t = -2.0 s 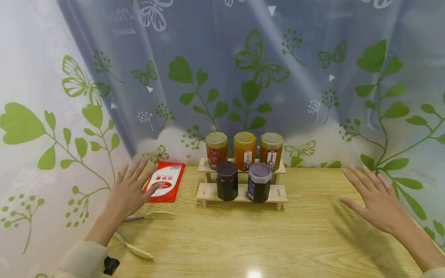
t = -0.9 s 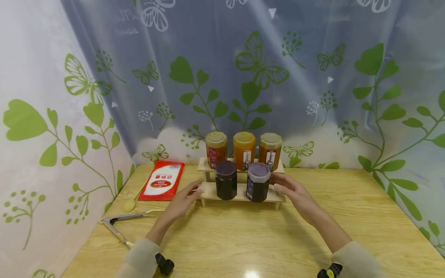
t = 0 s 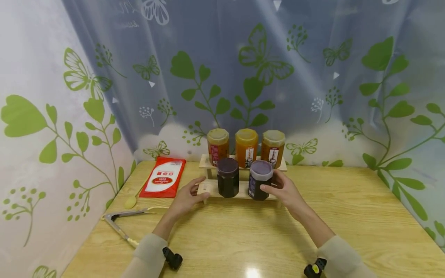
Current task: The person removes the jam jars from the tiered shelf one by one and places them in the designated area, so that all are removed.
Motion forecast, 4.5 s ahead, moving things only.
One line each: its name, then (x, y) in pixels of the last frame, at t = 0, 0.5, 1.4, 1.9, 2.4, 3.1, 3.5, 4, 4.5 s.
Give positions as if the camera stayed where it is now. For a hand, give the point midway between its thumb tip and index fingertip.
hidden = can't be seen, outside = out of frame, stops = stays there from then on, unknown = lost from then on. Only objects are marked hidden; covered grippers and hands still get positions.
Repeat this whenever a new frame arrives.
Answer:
dark jam jar with light purple lid: (260, 180) (261, 181) (283, 188) (299, 187) (314, 179) (316, 174) stops
right hand: (261, 176) (262, 177) (282, 180) (297, 179) (312, 173) (314, 167) (315, 169) (316, 170) (328, 163)

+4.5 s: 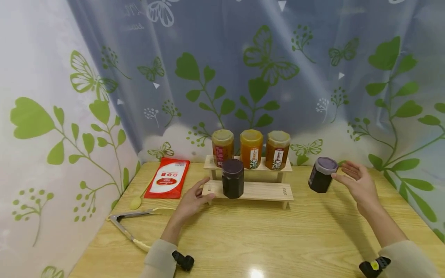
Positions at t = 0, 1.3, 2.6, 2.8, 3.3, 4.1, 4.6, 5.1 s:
dark jam jar with dark purple lid: (233, 179) (233, 179) (233, 179) (233, 179) (234, 180) (263, 186) (286, 187) (317, 189)
right hand: (333, 164) (255, 177) (235, 176) (234, 176) (235, 176) (263, 180) (285, 182) (314, 184)

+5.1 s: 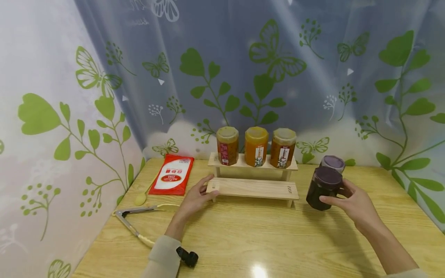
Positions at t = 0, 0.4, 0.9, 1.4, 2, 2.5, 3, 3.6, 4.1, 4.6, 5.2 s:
dark jam jar with dark purple lid: (323, 188) (346, 189) (364, 179) (365, 176) (364, 173) (364, 173) (367, 167) stops
right hand: (320, 183) (342, 183) (360, 173) (365, 170) (359, 171) (360, 173) (371, 163) (333, 153) (301, 151) (285, 148) (282, 148)

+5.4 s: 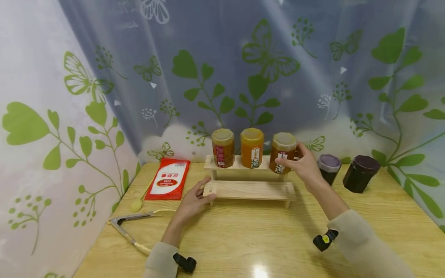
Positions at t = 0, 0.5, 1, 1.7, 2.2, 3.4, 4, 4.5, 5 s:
amber jam jar with white label: (282, 153) (298, 161) (326, 171) (352, 187) (352, 189) (352, 189) (347, 190) stops
right hand: (279, 150) (294, 156) (320, 166) (345, 177) (346, 181) (355, 183) (352, 170) (324, 165) (290, 161)

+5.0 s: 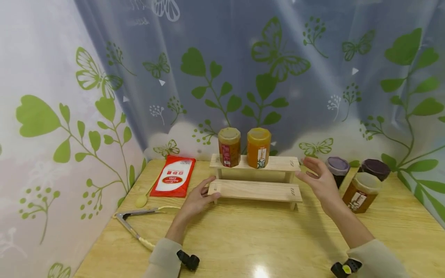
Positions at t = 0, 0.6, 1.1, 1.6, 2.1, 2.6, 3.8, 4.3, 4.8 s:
orange jam jar with yellow lid: (258, 148) (258, 148) (258, 148) (260, 150) (268, 158) (292, 167) (340, 202) (345, 207) (346, 208)
right hand: (297, 162) (271, 154) (258, 150) (259, 150) (267, 158) (290, 165) (335, 198) (342, 202) (343, 203)

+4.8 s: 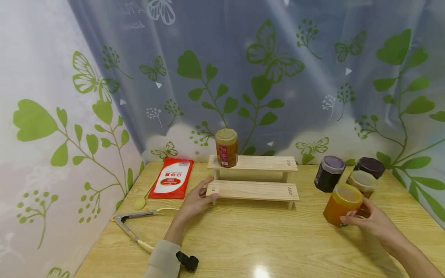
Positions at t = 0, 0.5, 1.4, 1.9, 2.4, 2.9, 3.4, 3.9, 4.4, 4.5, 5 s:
amber jam jar with pink label: (227, 148) (227, 148) (227, 148) (227, 148) (227, 149) (228, 149) (235, 153) (252, 160) (264, 170) (267, 171) (308, 173)
right hand: (339, 201) (345, 190) (289, 165) (252, 158) (235, 150) (227, 149) (233, 153) (249, 160) (260, 169) (264, 170) (303, 171)

